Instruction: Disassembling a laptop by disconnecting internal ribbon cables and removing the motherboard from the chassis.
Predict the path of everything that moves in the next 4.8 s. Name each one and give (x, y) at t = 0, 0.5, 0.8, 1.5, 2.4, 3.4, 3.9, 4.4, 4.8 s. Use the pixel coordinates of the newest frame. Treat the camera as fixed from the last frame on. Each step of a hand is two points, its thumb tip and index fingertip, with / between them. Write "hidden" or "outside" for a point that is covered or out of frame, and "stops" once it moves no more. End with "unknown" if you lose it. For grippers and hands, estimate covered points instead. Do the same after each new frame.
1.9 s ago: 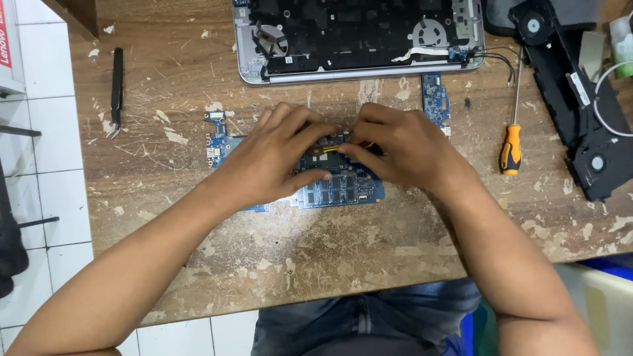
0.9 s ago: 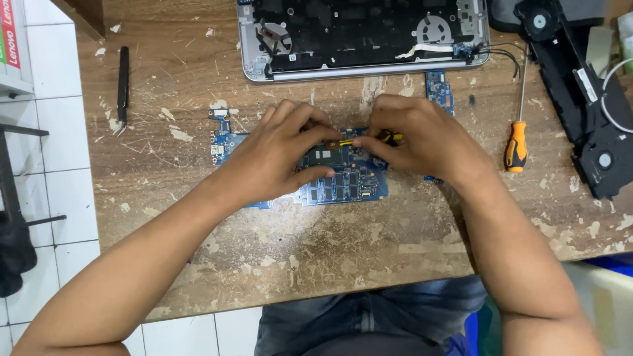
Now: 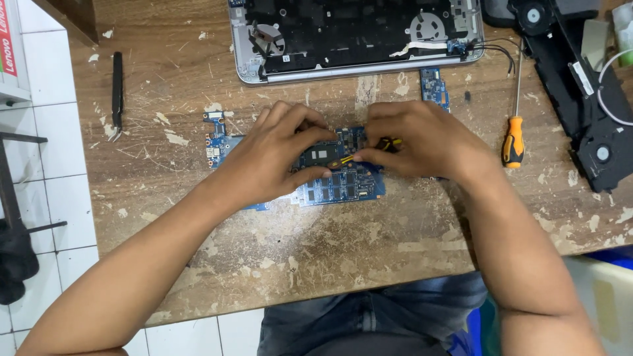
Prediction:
yellow tweezers with a small brown wad at the tip: (356, 156) (340, 157) (341, 153) (345, 152) (354, 141) (342, 144) (342, 155) (343, 140) (348, 140)
right hand: (359, 155)/(375, 151) (338, 159)/(352, 157) (342, 154)/(358, 154) (345, 152)/(360, 152) (352, 141)/(366, 140) (342, 146)/(356, 147) (341, 154)/(355, 155) (345, 145)/(356, 144) (353, 146)/(356, 144)

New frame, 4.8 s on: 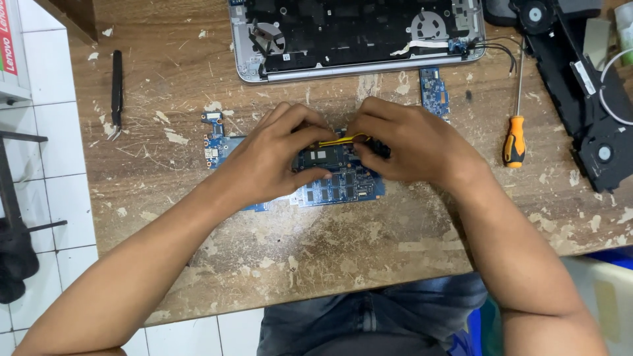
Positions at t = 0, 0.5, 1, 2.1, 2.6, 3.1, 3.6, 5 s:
left hand: (329, 174)/(331, 140) (327, 168)/(333, 137) (325, 162)/(333, 136) (323, 153)/(329, 139) stops
right hand: (354, 145)/(357, 143) (356, 137)/(357, 138) stops

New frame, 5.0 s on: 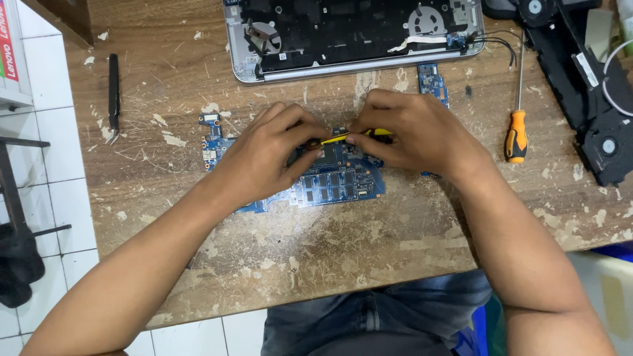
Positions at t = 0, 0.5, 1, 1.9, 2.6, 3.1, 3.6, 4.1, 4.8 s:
yellow tweezers with a small brown wad at the tip: (348, 136) (356, 136) (346, 140) (342, 143) (346, 149) (352, 152) (355, 150) (357, 148) (367, 146)
left hand: (320, 152)/(326, 139) (318, 156)/(327, 139) (318, 163)/(329, 137) (310, 163)/(327, 140) (311, 164)/(324, 142) (308, 171)/(327, 142) (311, 173)/(327, 141) (315, 173)/(325, 142) (317, 172)/(326, 140)
right hand: (350, 134)/(356, 136) (354, 137)/(363, 138) (346, 140)/(357, 143) (343, 144)/(351, 146) (352, 153)/(353, 150) (356, 156)/(357, 153) (363, 154)/(363, 150) (361, 152)/(364, 150) (375, 151)/(372, 147)

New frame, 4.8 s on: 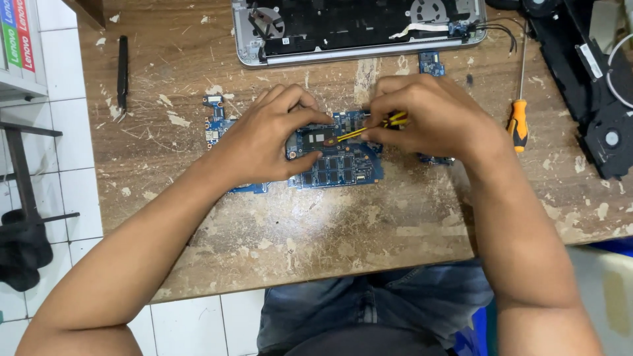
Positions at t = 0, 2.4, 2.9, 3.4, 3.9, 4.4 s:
yellow tweezers with a small brown wad at the tip: (366, 130) (355, 137) (353, 137) (349, 137) (346, 138) (355, 136)
left hand: (315, 155)/(325, 124) (289, 9)/(277, 5) unknown
right hand: (373, 135)/(370, 131) (364, 141)/(361, 143) (362, 141)/(357, 139) (351, 141)/(358, 138) (349, 143)/(354, 139) (356, 140)/(362, 137)

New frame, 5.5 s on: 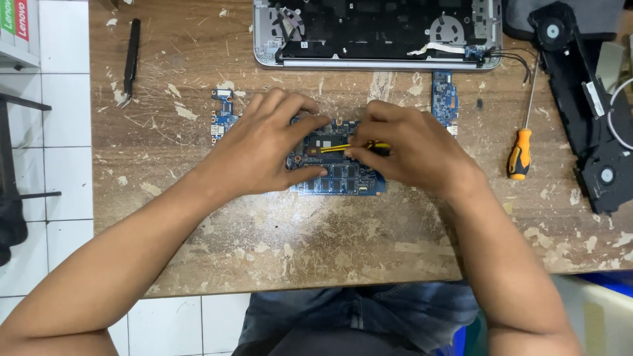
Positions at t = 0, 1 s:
yellow tweezers with a small brown wad at the tip: (349, 146) (367, 113)
right hand: (350, 153)/(353, 149) (369, 121)/(378, 97)

